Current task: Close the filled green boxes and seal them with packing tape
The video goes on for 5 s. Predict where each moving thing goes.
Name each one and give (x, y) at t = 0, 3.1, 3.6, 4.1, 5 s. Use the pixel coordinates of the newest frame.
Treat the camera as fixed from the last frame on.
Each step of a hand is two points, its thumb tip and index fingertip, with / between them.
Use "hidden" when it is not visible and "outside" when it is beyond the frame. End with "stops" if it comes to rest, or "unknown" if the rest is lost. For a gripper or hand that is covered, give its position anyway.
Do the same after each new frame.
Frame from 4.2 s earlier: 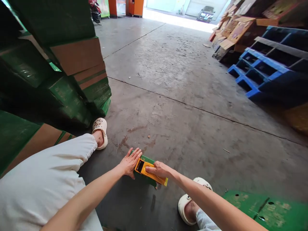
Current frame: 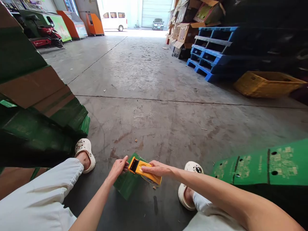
yellow tape dispenser: (145, 172) hidden hidden hidden (155, 180)
green cardboard box: (129, 178) (127, 166) (125, 165) (116, 162) (129, 162)
left hand: (128, 158)/(129, 166) (120, 178)/(117, 159) (118, 172)/(114, 158) (118, 177)/(111, 162) (127, 175)/(117, 159)

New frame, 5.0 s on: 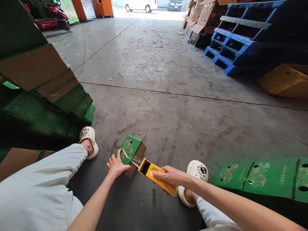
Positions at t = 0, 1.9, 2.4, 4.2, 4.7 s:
yellow tape dispenser: (157, 177) (137, 158) (135, 157) (134, 147) (125, 145)
green cardboard box: (131, 155) (124, 148) (123, 145) (117, 142) (114, 139)
left hand: (128, 167)/(119, 150) (115, 151)/(114, 140) (121, 159)/(115, 139) (109, 144)/(107, 137) (116, 154)/(109, 136)
right hand: (150, 172)/(158, 182) (132, 156)/(138, 163) (130, 153)/(135, 160) (128, 145)/(136, 152) (121, 143)/(127, 150)

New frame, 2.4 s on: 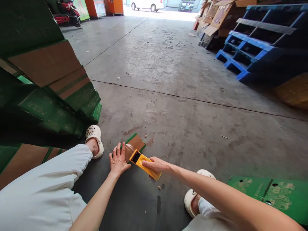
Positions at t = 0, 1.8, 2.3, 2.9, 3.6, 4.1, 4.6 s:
yellow tape dispenser: (145, 164) (144, 153) (134, 149) (144, 160) (155, 169) (153, 162) hidden
green cardboard box: (131, 149) (124, 144) (122, 141) (131, 150) (131, 151) (132, 151) (132, 153)
left hand: (128, 163)/(124, 142) (117, 146)/(115, 139) (122, 156)/(117, 138) (132, 167)/(127, 147) (131, 168)/(128, 147) (135, 158)/(128, 145) (125, 143)/(126, 146)
right hand: (140, 160)/(146, 168) (139, 151)/(146, 159) (130, 147)/(136, 155) (141, 157)/(147, 166) (149, 166)/(156, 174) (145, 158)/(151, 165) unknown

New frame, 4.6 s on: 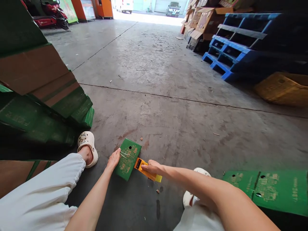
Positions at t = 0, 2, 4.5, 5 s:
green cardboard box: (127, 158) (117, 155) hidden hidden
green cardboard box: hidden hidden outside (219, 210)
left hand: (119, 149)/(121, 151) (126, 171)/(123, 136) outside (204, 200)/(192, 179)

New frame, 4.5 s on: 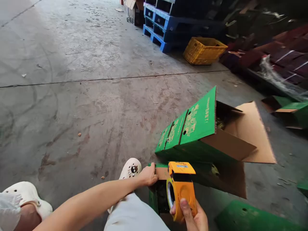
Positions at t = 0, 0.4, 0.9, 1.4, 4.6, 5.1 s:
yellow tape dispenser: (181, 191) (144, 148) (4, 140) (76, 131) hidden (61, 133)
green cardboard box: (162, 191) (127, 160) (67, 155) (56, 157) (67, 160) (73, 153)
left hand: (155, 177)/(155, 168) (109, 159)/(109, 145) (45, 170)/(45, 168) (51, 157)/(60, 149) (48, 160)/(43, 152) unknown
right hand: (180, 193)/(175, 196) (140, 157)/(143, 156) outside/(21, 145) (70, 140)/(79, 134) unknown

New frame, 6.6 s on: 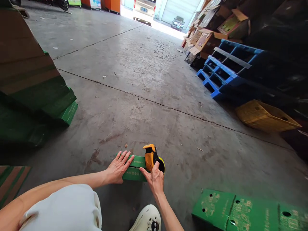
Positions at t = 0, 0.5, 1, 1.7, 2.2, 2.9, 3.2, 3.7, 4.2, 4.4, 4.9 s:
yellow tape dispenser: (153, 159) (151, 152) (142, 145) (139, 153) (135, 156) (131, 154) (127, 156) (124, 159) (118, 158) (117, 157) (127, 162)
green cardboard box: (134, 169) (132, 167) (130, 165) (128, 166) (125, 164) (125, 165) (123, 165) (118, 165) stops
left hand: (121, 182)/(134, 157) (115, 176)/(130, 154) (116, 176)/(130, 155) (115, 175)/(130, 155) (116, 167)/(117, 144) (114, 174)/(121, 148) (116, 165)/(121, 150) (108, 146)/(112, 149) (108, 148)/(108, 152) (109, 147)/(109, 151) (98, 144)/(97, 148)
right hand: (142, 167)/(153, 163) (145, 160)/(151, 157) (139, 155)/(140, 150) (143, 151)/(142, 159) (136, 156)/(138, 163) (131, 152)/(133, 159) (127, 154)/(129, 161) (123, 157)/(127, 164) (116, 155)/(120, 161) (114, 154)/(119, 161) (126, 160)/(133, 167)

